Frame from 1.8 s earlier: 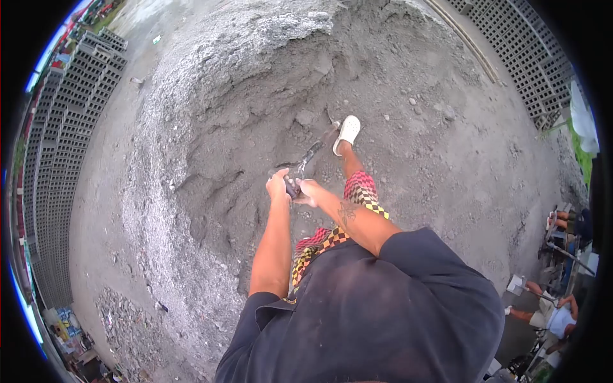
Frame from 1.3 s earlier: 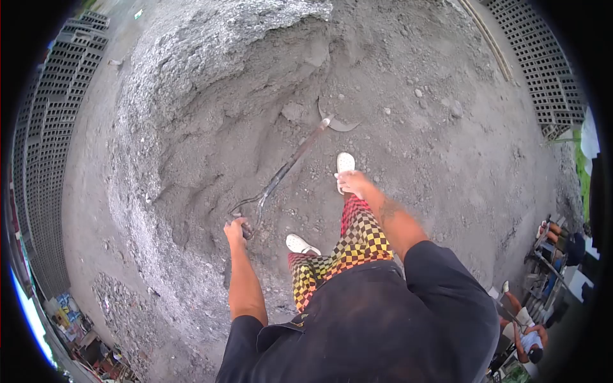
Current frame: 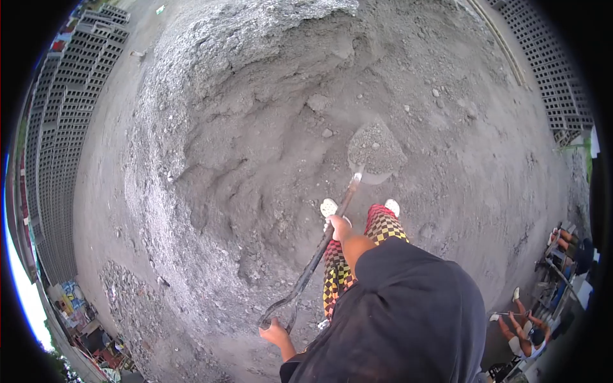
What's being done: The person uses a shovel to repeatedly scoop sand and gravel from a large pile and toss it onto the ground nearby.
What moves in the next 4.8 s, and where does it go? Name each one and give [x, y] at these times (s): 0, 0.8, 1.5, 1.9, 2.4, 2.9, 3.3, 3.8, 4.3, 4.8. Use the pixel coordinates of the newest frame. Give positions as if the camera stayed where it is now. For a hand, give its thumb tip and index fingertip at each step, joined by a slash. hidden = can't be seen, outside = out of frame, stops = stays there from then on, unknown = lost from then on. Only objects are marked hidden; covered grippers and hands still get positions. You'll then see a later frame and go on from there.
metal shovel with black D-handle: [330, 233] [452, 249] [481, 267] [418, 257] [354, 253] [359, 211] [376, 176] [364, 166] [393, 158] [399, 175]
left hand: [276, 320]/[270, 319] [393, 238]/[390, 230] [506, 307]/[506, 299] [440, 342]/[433, 333] [321, 300]/[322, 302] [329, 218]/[329, 227] [354, 182]/[352, 189] [319, 203]/[319, 204] [376, 200]/[372, 201] [361, 241]/[359, 241]
right hand: [326, 217]/[328, 217] [456, 240]/[454, 241] [460, 236]/[460, 237] [381, 218]/[381, 219] [343, 236]/[345, 240] [351, 221]/[347, 218] [367, 186]/[364, 185] [381, 171]/[383, 175] [380, 152]/[382, 154] [387, 168]/[389, 170]

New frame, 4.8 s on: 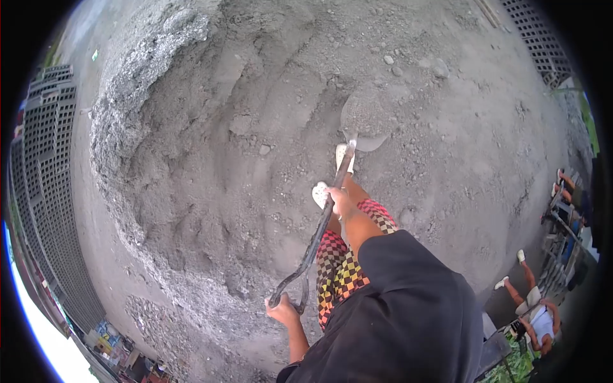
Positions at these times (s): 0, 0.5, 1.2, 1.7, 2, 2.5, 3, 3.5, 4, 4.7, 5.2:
metal shovel with black D-handle: [329, 203] [362, 233] [500, 299] [459, 268] [397, 291] [278, 295] [246, 293] [279, 253] [274, 234] [296, 232] [322, 251]
left hand: [284, 295]/[281, 296] [283, 311]/[279, 312] [467, 309]/[474, 309] [438, 309]/[434, 305] [392, 367]/[386, 366] [264, 345]/[265, 345] [217, 322]/[222, 328] [265, 290]/[264, 291] [260, 293]/[260, 293] [278, 316]/[272, 316] [264, 335]/[258, 333]
right hand: [323, 188]/[326, 189] [355, 212]/[353, 213] [507, 284]/[503, 288] [463, 234]/[462, 239] [376, 252]/[376, 252] [279, 268]/[282, 269] [250, 262]/[251, 268] [278, 227]/[279, 228] [278, 224]/[288, 225] [292, 215]/[294, 216] [312, 231]/[314, 233]

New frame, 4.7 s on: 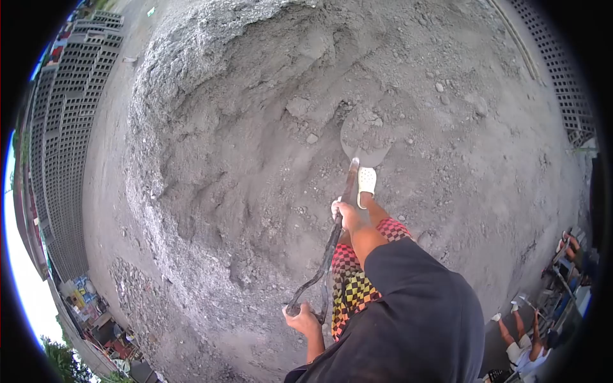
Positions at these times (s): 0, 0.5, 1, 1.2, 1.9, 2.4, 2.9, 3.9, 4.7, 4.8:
metal shovel with black D-handle: [340, 218] [367, 240] [494, 298] [513, 322] [438, 277] [364, 235] [386, 175] [364, 111] [389, 131] [387, 145]
left hand: [303, 303]/[296, 302] [289, 319]/[281, 316] [457, 303]/[464, 302] [482, 305]/[488, 307] [430, 361]/[419, 361] [323, 289]/[323, 295] [336, 177]/[345, 197] [310, 159]/[309, 162] [342, 218]/[337, 217] [334, 237]/[329, 236]
right hand: [334, 204]/[335, 204] [355, 221]/[357, 223] [498, 284]/[495, 287] [520, 318]/[517, 319] [416, 236]/[415, 237] [350, 211]/[350, 214] [368, 176]/[366, 176] [392, 111]/[393, 120] [383, 120]/[384, 121] [383, 128]/[385, 129]

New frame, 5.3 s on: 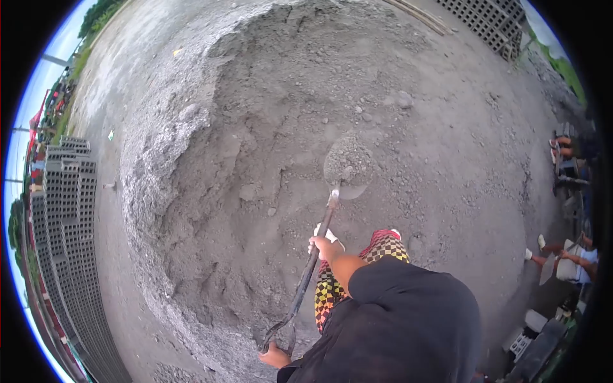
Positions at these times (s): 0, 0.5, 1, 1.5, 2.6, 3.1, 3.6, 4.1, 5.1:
metal shovel with black D-handle: [319, 239] [425, 254] [509, 279] [414, 270] [320, 214] [297, 227] [302, 205] [320, 208] [359, 254]
left hand: [274, 344]/[264, 345] [353, 280]/[351, 278] [518, 318]/[518, 306] [456, 327]/[445, 322] [300, 219]/[302, 223] [275, 251]/[276, 251] [272, 253]/[272, 255] [293, 256]/[291, 259] [289, 315]/[284, 312]
right hand: [310, 239]/[311, 239] [426, 240]/[425, 241] [498, 260]/[497, 263] [383, 246]/[383, 245] [306, 229]/[310, 221] [286, 268]/[283, 257] [333, 190]/[335, 192] [318, 201]/[320, 201] [352, 243]/[352, 245]

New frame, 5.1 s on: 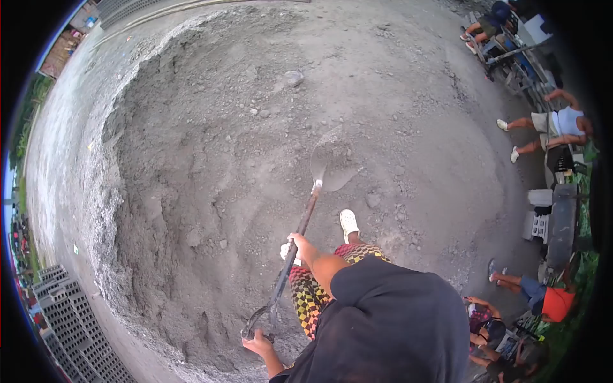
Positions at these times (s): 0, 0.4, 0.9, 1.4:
metal shovel with black D-handle: [297, 241] [436, 176] [396, 204] [279, 307]
left hand: [260, 330]/[256, 328] [368, 233]/[367, 229] [343, 287]/[334, 287] outside/[289, 382]
right hand: [289, 234]/[290, 236] [447, 158]/[447, 163] [404, 158]/[410, 165] [264, 269]/[273, 272]

